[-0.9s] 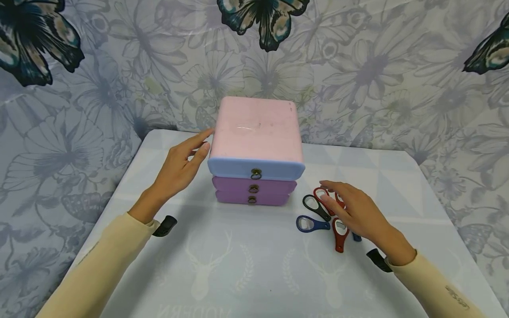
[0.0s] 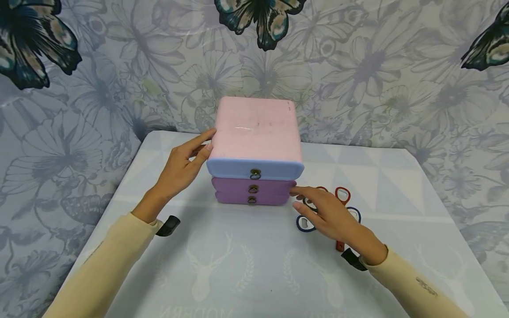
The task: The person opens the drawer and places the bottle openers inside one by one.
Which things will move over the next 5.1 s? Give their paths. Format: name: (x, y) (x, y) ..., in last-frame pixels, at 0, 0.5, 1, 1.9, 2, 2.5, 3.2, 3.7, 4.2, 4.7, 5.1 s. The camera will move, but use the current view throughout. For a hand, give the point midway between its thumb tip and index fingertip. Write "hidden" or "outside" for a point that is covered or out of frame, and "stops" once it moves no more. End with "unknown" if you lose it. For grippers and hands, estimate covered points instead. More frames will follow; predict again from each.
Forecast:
light blue plastic drawer: (255, 170) (255, 170) (255, 170) (256, 167) (256, 167) (256, 172) (255, 182) (254, 188) (253, 193) stops
right hand: (292, 199) (268, 196) (259, 187) (251, 183) (252, 183) (253, 191) (253, 212) (252, 228) (252, 238) (252, 244) (253, 247)

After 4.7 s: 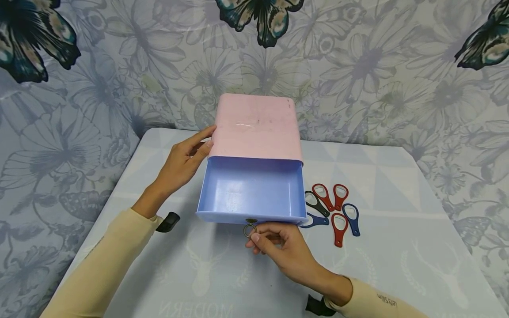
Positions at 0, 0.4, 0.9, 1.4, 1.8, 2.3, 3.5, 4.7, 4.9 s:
right hand: (250, 241) (252, 243) (260, 253) (275, 244) (297, 227) (322, 218) (356, 222) (359, 216) (359, 217)

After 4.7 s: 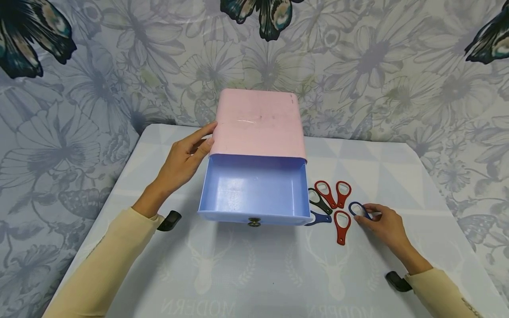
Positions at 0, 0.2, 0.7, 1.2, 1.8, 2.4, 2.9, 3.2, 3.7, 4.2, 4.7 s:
blue bottle opener: (361, 212) (361, 212) (358, 205) (348, 194) (330, 183) (315, 170) (283, 174) (266, 177) (237, 180) stops
right hand: (362, 214) (362, 215) (358, 206) (347, 196) (328, 185) (312, 172) (279, 177) (261, 180) (233, 180) (229, 182) (239, 179)

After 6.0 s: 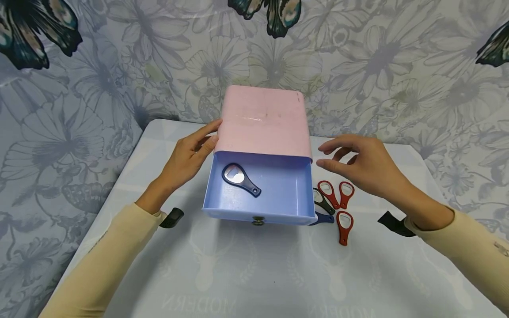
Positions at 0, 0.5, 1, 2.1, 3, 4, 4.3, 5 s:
red bottle opener: (346, 193) (346, 193) (346, 193) (346, 193) (348, 194) (349, 190) (350, 183) (345, 170)
right hand: (320, 159) (342, 163) (347, 170) (349, 186) (349, 191) (348, 189) (349, 183) (345, 173)

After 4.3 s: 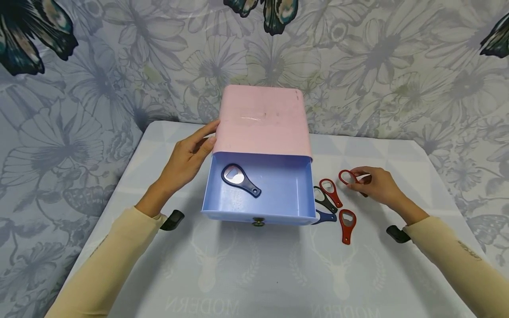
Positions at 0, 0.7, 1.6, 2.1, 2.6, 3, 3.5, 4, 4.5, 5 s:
red bottle opener: (352, 181) (346, 169) (324, 167) (296, 174) (280, 183) stops
right hand: (350, 181) (346, 171) (323, 168) (293, 175) (275, 186) (270, 188) (271, 185) (273, 182) (278, 207) (262, 271)

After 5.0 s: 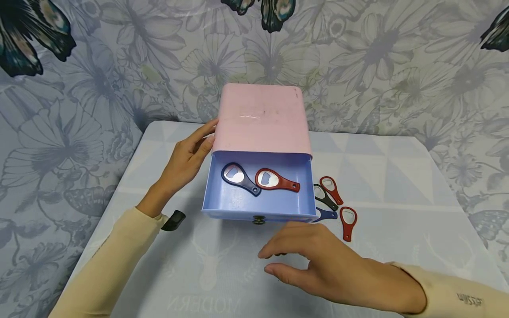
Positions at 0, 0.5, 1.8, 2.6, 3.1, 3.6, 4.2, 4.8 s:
light blue plastic drawer: (260, 188) (260, 188) (260, 187) (262, 171) (263, 165) (263, 161) stops
right hand: (262, 269) (258, 257) (257, 235) (257, 197) (258, 185) (259, 176) (262, 180) (262, 192)

